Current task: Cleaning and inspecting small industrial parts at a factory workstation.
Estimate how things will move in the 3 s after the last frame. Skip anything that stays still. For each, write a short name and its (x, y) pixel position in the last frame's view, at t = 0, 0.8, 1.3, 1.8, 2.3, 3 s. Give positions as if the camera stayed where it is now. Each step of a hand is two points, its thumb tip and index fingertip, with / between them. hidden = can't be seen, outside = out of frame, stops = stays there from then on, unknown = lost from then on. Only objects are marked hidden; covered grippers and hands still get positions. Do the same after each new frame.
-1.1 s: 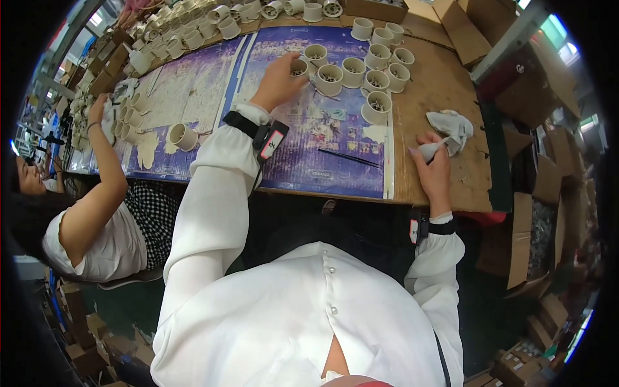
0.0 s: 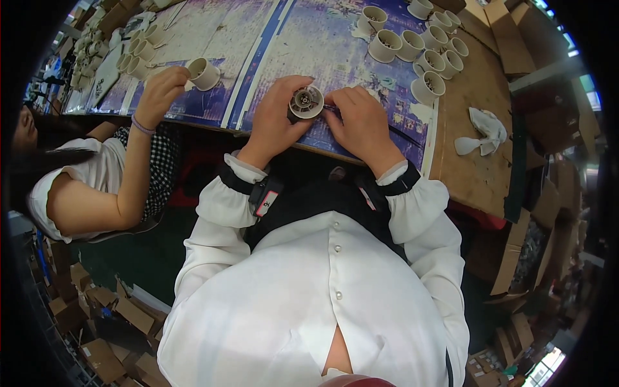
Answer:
cream cylindrical housing with wires: (307, 102) (298, 97) (300, 87) (316, 89) (315, 87) (291, 85)
left hand: (311, 113)/(309, 81) (312, 111)/(304, 76) (278, 71)/(307, 77) (296, 75)/(324, 83) (294, 80)/(318, 83) (305, 104)/(291, 61)
right hand: (327, 113)/(329, 102) (332, 111)/(330, 103) (342, 96)/(337, 87) (332, 103)/(327, 95) (333, 105)/(333, 99) (339, 124)/(348, 112)

